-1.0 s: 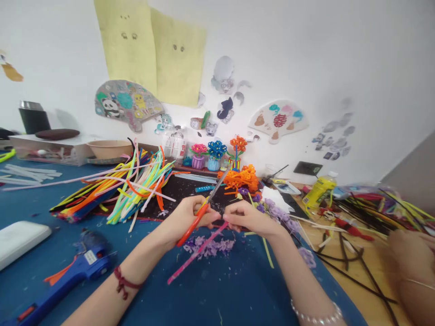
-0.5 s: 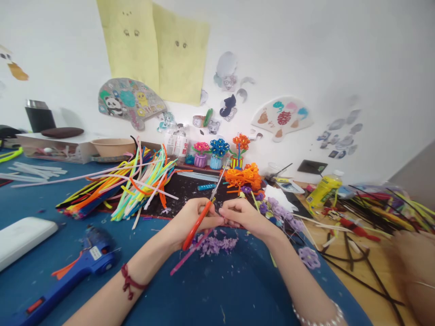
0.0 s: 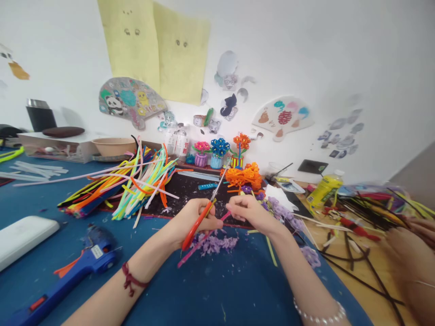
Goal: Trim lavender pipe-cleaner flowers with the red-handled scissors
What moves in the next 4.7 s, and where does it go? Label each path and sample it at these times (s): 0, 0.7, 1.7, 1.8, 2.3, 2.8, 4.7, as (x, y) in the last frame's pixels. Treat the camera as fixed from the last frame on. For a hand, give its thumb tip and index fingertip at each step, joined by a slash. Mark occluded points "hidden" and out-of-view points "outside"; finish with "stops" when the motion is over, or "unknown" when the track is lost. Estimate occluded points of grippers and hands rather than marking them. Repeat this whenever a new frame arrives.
pink pipe cleaner: (205, 237) (236, 212) (219, 226) (209, 232) (197, 242) (223, 215) (211, 201)
left hand: (230, 226)/(212, 217) (231, 231)/(212, 221) (225, 213)/(210, 212) (228, 213)/(211, 215) (226, 217)/(217, 222) (224, 219)/(213, 222) unknown
right hand: (226, 207)/(235, 218) (253, 191)/(262, 203) (239, 201)/(250, 211) (232, 206)/(241, 215) (224, 207)/(228, 215) (248, 195)/(252, 203) (229, 206)/(227, 208)

